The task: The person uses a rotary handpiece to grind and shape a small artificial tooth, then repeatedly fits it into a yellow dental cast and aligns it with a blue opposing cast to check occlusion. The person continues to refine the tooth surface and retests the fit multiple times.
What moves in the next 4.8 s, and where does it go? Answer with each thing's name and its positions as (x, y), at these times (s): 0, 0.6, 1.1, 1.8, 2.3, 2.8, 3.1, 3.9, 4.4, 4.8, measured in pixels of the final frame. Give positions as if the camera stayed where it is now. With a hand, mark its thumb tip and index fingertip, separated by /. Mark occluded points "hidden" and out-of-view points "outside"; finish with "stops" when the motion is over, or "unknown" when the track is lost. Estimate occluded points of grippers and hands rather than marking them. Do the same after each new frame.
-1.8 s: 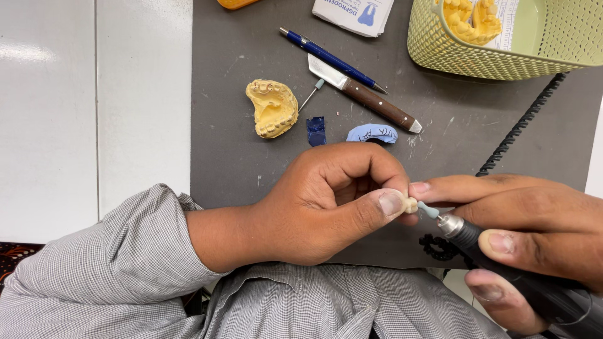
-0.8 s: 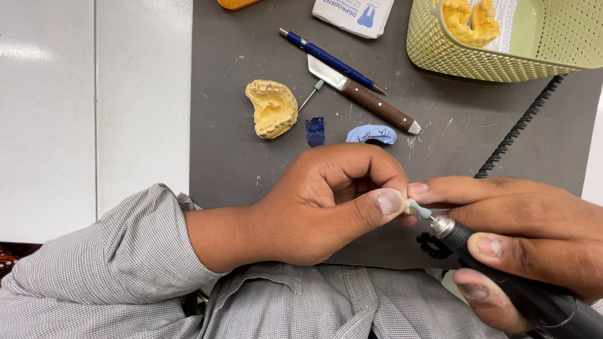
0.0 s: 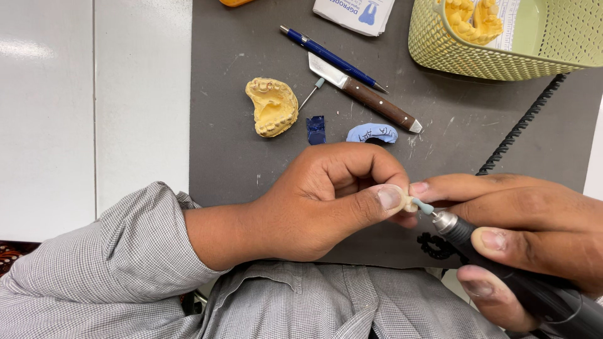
right hand: (462, 262)/(474, 223) (455, 265)/(474, 224) (451, 264)/(475, 227) (463, 266)/(468, 223) (459, 265)/(473, 224) (454, 268)/(470, 227) (456, 270)/(470, 227) (457, 268)/(473, 226) (472, 270)/(483, 224) (455, 269)/(474, 229)

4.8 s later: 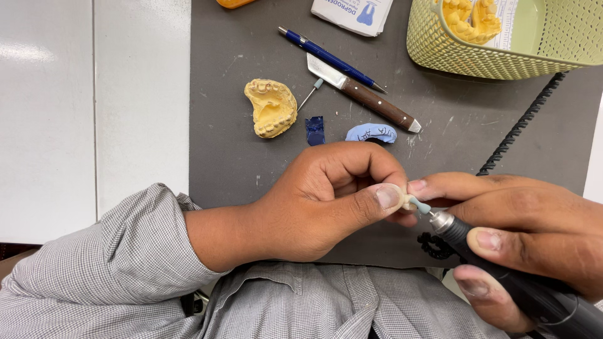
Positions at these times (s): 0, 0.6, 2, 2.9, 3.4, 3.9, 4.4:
black rotary handpiece: (524, 285) (537, 282) (515, 287) (515, 290) (523, 286) (521, 290) (513, 290)
right hand: (455, 265)/(473, 225) (457, 241)/(472, 197) (444, 259)/(458, 222) (449, 268)/(465, 232) (449, 256)/(477, 218) (453, 262)/(476, 225) (448, 263)/(469, 226)

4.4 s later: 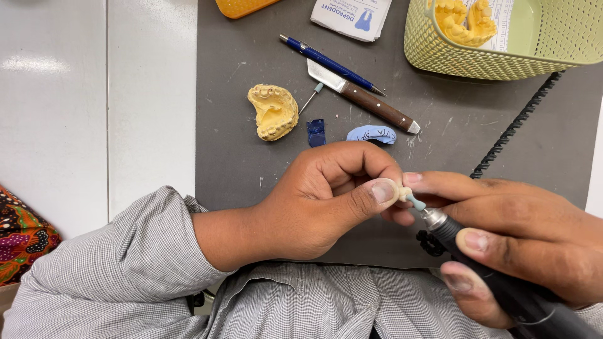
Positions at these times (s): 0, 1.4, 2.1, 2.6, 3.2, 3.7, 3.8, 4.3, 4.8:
black rotary handpiece: (509, 286) (518, 280) (520, 283) (520, 285) (508, 286) (522, 287) (521, 283) (495, 287) (491, 287)
small ivory artificial tooth: (404, 193) (405, 194) (407, 196) (406, 198) (403, 192) (400, 196) (397, 197) stops
right hand: (446, 261)/(464, 224) (454, 256)/(472, 219) (452, 259)/(471, 221) (455, 263)/(465, 227) (449, 263)/(452, 224) (455, 265)/(475, 228) (455, 265)/(468, 224) (436, 271)/(446, 234) (433, 273)/(441, 236)

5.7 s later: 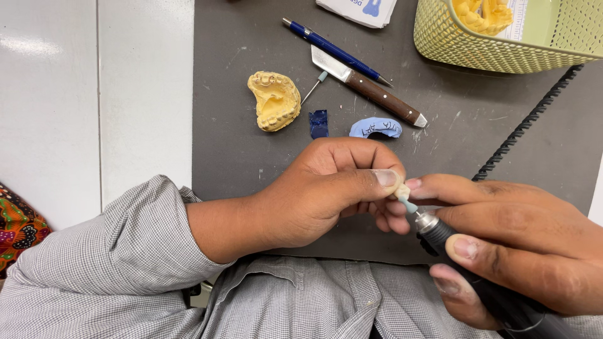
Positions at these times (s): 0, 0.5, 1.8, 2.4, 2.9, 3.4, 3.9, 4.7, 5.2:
black rotary handpiece: (490, 287) (498, 283) (465, 210) (453, 210) (447, 218) stops
small ivory artificial tooth: (402, 191) (402, 189) (389, 175) (378, 158) (410, 207) (443, 194) (571, 195) (490, 188) (450, 185)
yellow upper dental cast: (275, 101) (275, 101) (275, 101) (275, 101) (275, 101) (275, 101) (296, 97) (387, 163) (345, 178)
left hand: (388, 173)/(399, 193) (388, 172)/(398, 193) (368, 181)/(379, 173) (357, 161)/(365, 158) (381, 217)/(386, 208) (405, 242)/(423, 208) (287, 141)/(320, 79) (373, 225)/(409, 140) (361, 235)/(384, 145)
right hand: (434, 267)/(451, 234) (439, 264)/(452, 225) (456, 172)/(432, 156) (452, 190)/(433, 160) (428, 250)/(476, 205) (443, 211)/(453, 183) (576, 213)/(584, 184) (495, 194)/(493, 183) (453, 193)/(457, 173)

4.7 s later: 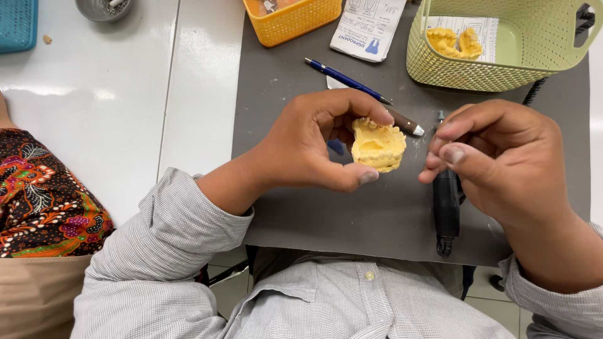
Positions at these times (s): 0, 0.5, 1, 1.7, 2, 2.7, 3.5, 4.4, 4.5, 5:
small ivory artificial tooth: (447, 147) (422, 151) (413, 155) hidden hidden hidden (381, 174) hidden hidden hidden
yellow upper dental cast: (378, 145) (350, 159) (355, 153) (377, 162) (378, 171) (380, 186) (370, 159) (372, 173) (372, 174) (370, 168)
left hand: (369, 178)/(385, 118) (364, 195)/(372, 127) (379, 188)/(377, 115) (385, 198)/(398, 141) (382, 209)/(403, 148) (386, 210)/(403, 164) (382, 195)/(387, 140) (385, 191)/(389, 154) (383, 191)/(389, 155) (381, 188)/(382, 150)
right hand: (450, 149)/(447, 142) (424, 156)/(425, 143) (417, 159)/(418, 148) (397, 186)/(414, 162) (401, 190)/(417, 155) (392, 200)/(401, 171) (402, 184)/(396, 177) (393, 195)/(390, 181) (394, 196)/(391, 183) (385, 186)/(386, 178)

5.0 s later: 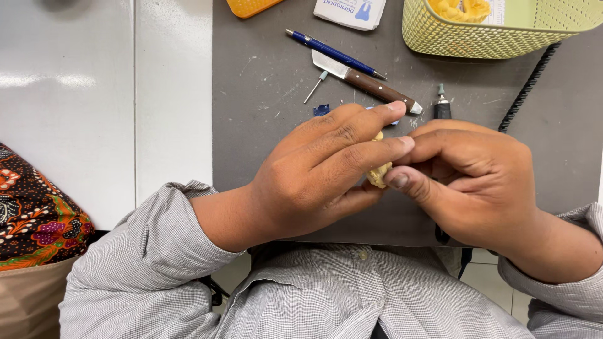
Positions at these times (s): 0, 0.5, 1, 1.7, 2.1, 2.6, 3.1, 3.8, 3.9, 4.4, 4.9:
small ivory artificial tooth: hidden (394, 182) hidden hidden hidden hidden hidden (325, 134) (322, 135) hidden hidden
yellow upper dental cast: (379, 160) (383, 167) (380, 163) (388, 136) (384, 137) (386, 130) (378, 122) (355, 125) (352, 126) (360, 155) (381, 133)
left hand: (391, 179)/(397, 138) (400, 205)/(413, 152) (408, 191)/(409, 120) (393, 177)/(394, 101) (392, 178)/(393, 101) (385, 178)/(388, 91) (383, 151)/(378, 87) (313, 122)/(366, 104) (308, 127)/(363, 105) (326, 167)/(369, 125) (379, 157)/(394, 97)
right hand: (396, 175)/(397, 164) (413, 177)/(403, 175) (401, 187)/(404, 174) (403, 172)/(413, 152) (398, 163)/(411, 146) (400, 175)/(410, 144) (405, 142)/(413, 135) (423, 187)/(436, 162) (422, 189)/(435, 169) (415, 193)/(427, 163) (406, 189)/(412, 147)

